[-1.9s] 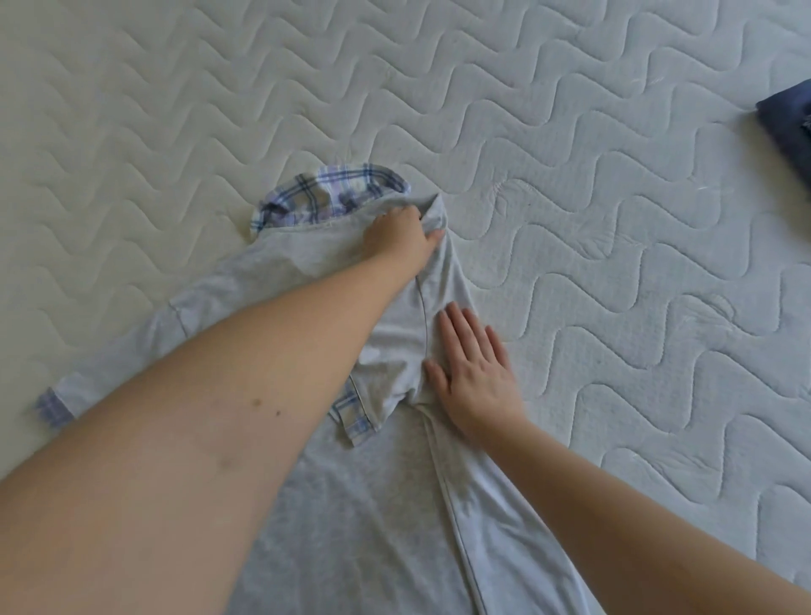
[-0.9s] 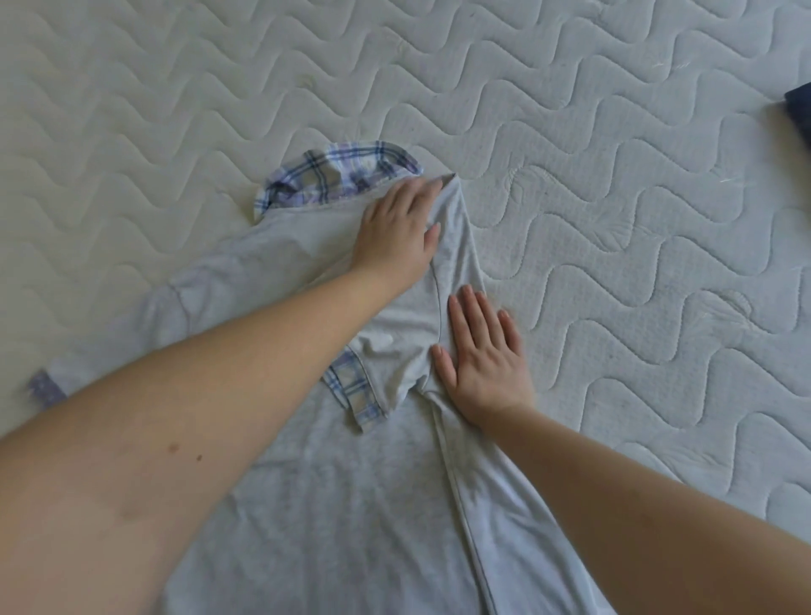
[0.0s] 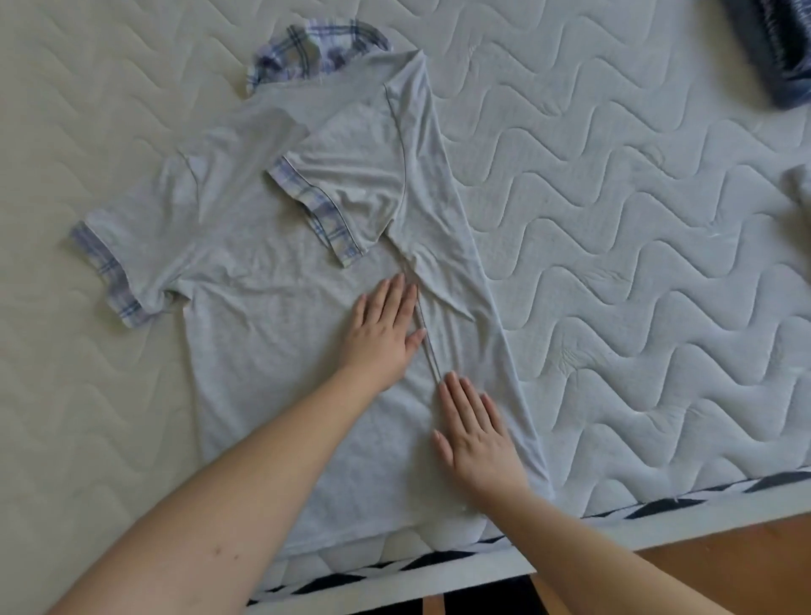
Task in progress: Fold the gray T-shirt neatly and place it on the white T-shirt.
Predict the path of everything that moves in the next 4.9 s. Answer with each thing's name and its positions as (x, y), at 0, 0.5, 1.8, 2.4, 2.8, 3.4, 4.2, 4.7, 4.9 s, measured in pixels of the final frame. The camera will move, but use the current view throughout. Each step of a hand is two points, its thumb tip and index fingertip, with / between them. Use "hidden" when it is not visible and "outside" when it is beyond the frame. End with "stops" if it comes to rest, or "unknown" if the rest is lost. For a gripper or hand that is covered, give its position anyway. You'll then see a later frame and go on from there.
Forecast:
gray T-shirt with plaid collar: (336, 298) (336, 298) (352, 298) (370, 300) (372, 311) (372, 314) (379, 310) (383, 310) (390, 303)
left hand: (421, 328)/(407, 285) (385, 367)/(392, 328) (107, 217)/(111, 217) (303, 178)/(313, 177) (235, 146)/(235, 107) (256, 124)/(226, 113) (234, 131)/(232, 132) (257, 127)/(235, 118) (251, 134)/(230, 102)
right hand: (436, 427)/(446, 383) (432, 401)/(432, 386) (221, 224)/(226, 200) (342, 119)/(287, 136) (352, 178)/(348, 186) (360, 163)/(360, 181) (358, 184)/(360, 192) (350, 209)/(368, 187) (363, 200)/(386, 178)

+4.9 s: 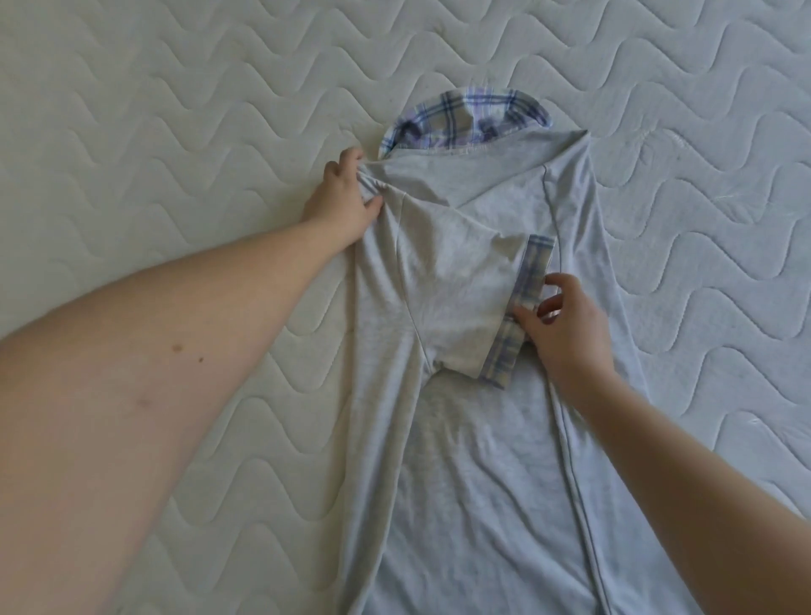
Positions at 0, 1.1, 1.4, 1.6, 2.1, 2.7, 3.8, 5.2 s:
gray T-shirt with plaid collar: (488, 393) (485, 426) (491, 445) (496, 470) (516, 510) (526, 493) (511, 453) (512, 390)
left hand: (379, 200)/(360, 162) outside outside outside outside outside outside (457, 417)/(440, 350)
right hand: (515, 301)/(542, 276) (350, 596)/(356, 603) outside outside outside outside (479, 548)/(473, 514) (536, 278)/(539, 275)

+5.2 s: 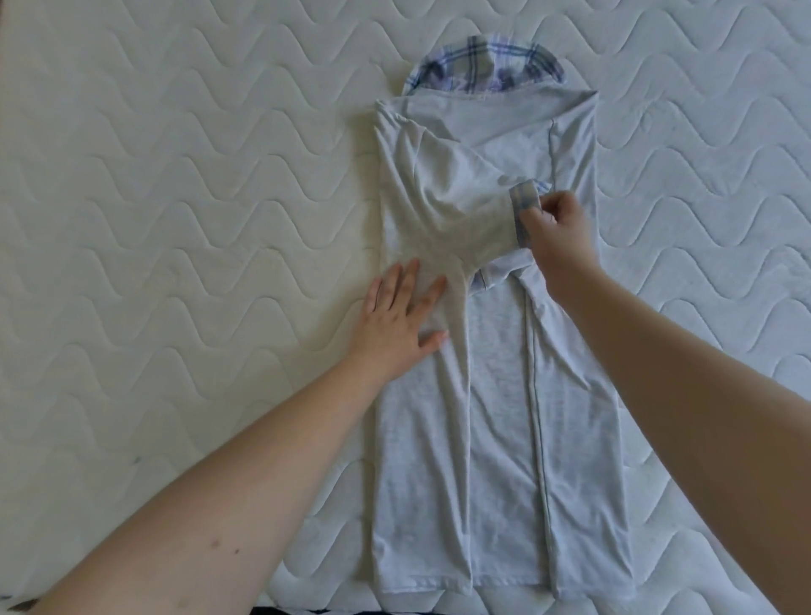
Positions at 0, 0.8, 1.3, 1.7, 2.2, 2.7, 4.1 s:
gray T-shirt with plaid collar: (494, 311) (496, 311) (498, 311) (499, 323) (491, 343) (495, 378) (493, 404)
left hand: (444, 332)/(437, 274) (464, 283)/(462, 231) (441, 338)/(441, 294) (399, 357)/(375, 334) (381, 384)/(390, 393) (395, 483)/(396, 482) (376, 444)/(362, 459)
right hand: (528, 214)/(531, 211) (549, 194)/(563, 164) (487, 345)/(484, 334) (440, 439)/(442, 434) (427, 532)/(428, 516) (395, 589)/(397, 552) (443, 582)/outside

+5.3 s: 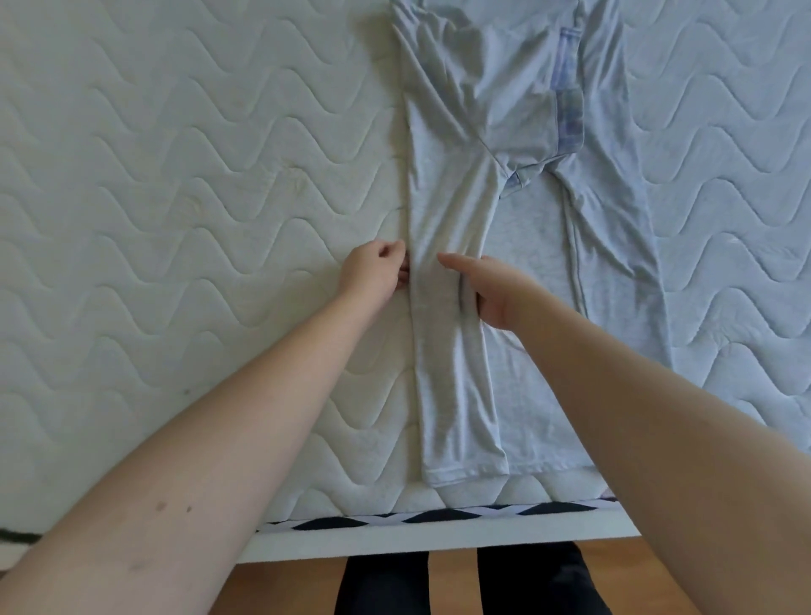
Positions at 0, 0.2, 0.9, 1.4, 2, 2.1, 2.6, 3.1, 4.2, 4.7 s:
left hand: (404, 238)/(408, 259) (398, 235)/(404, 246) (410, 240)/(413, 247) (390, 231)/(398, 242) (402, 159)/(398, 155) (401, 130)/(400, 123) (427, 43)/(425, 13) (402, 19)/(382, 13) (460, 128)/(463, 71) (510, 274)/(490, 234)
right hand: (434, 257)/(434, 267) (428, 259)/(419, 276) (441, 354)/(426, 374) (442, 208)/(434, 233) (537, 127)/(538, 164) (555, 91)/(564, 119) (538, 87)/(566, 89) (541, 66)/(548, 76) (561, 128)/(589, 87) (550, 304)/(563, 264)

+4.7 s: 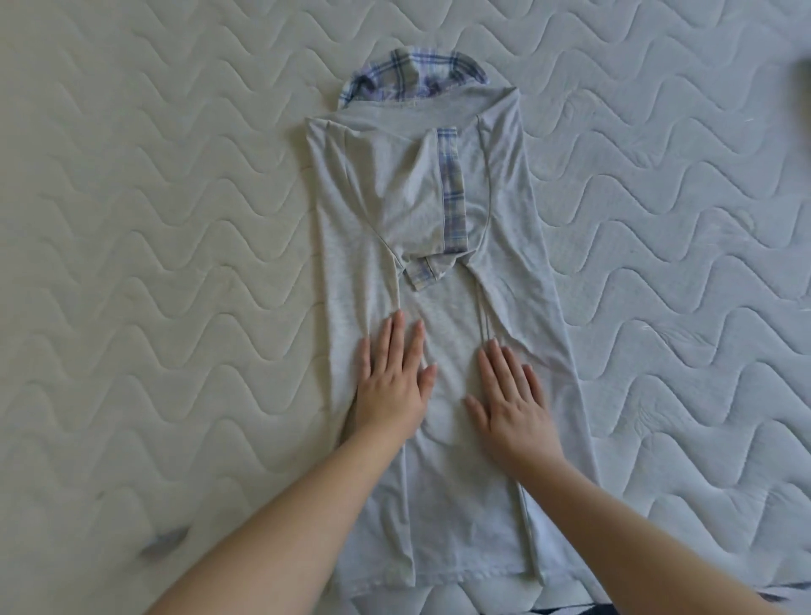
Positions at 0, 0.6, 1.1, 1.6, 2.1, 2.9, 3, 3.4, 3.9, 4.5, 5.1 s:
gray T-shirt with plaid collar: (444, 311) (444, 311) (444, 311) (444, 311) (444, 313) (443, 322) (442, 335) (451, 417) outside (490, 569) (464, 410)
left hand: (429, 364)/(411, 325) (410, 480)/(384, 444) (430, 537)/(407, 480) (405, 574)/(404, 538) (416, 587)/(410, 533) (364, 602)/(377, 575) outside/(379, 592) outside outside outside (309, 344)/(346, 343)
right hand: (469, 395)/(483, 352) (473, 441)/(487, 376) (474, 492)/(494, 433) (549, 564)/(536, 516) (540, 577)/(533, 524) (588, 574)/(563, 566) (598, 595)/(565, 583) outside outside outside (608, 343)/(586, 332)

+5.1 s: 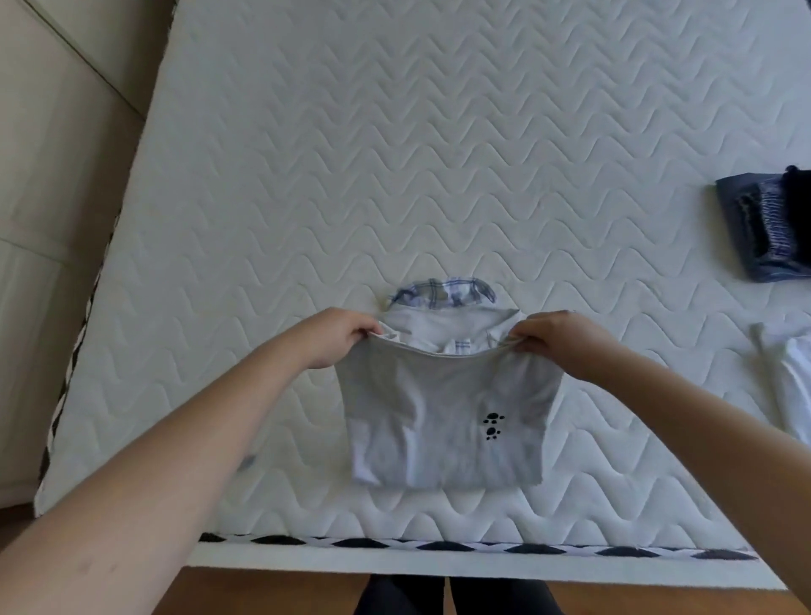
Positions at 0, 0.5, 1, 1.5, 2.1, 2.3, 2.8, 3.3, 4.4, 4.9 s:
gray T-shirt with plaid collar: (446, 393) (450, 385) (447, 391) (446, 390) (445, 233) (460, 166) (447, 303) (448, 317) stops
left hand: (361, 330)/(379, 333) (377, 290)/(391, 292) (401, 310)/(389, 296) (390, 323)/(387, 312) (375, 205)/(373, 191) (362, 164)/(365, 156) (376, 372)/(390, 353) (393, 380)/(380, 362) (437, 365)/(435, 363) (411, 381)/(423, 360)
right hand: (513, 344)/(507, 339) (488, 287)/(488, 286) (476, 298)/(496, 289) (488, 317)/(497, 307) (529, 205)/(542, 192) (550, 173)/(559, 164) (520, 368)/(519, 357) (494, 397)/(506, 356) (494, 362)/(480, 357) (477, 398)/(464, 361)

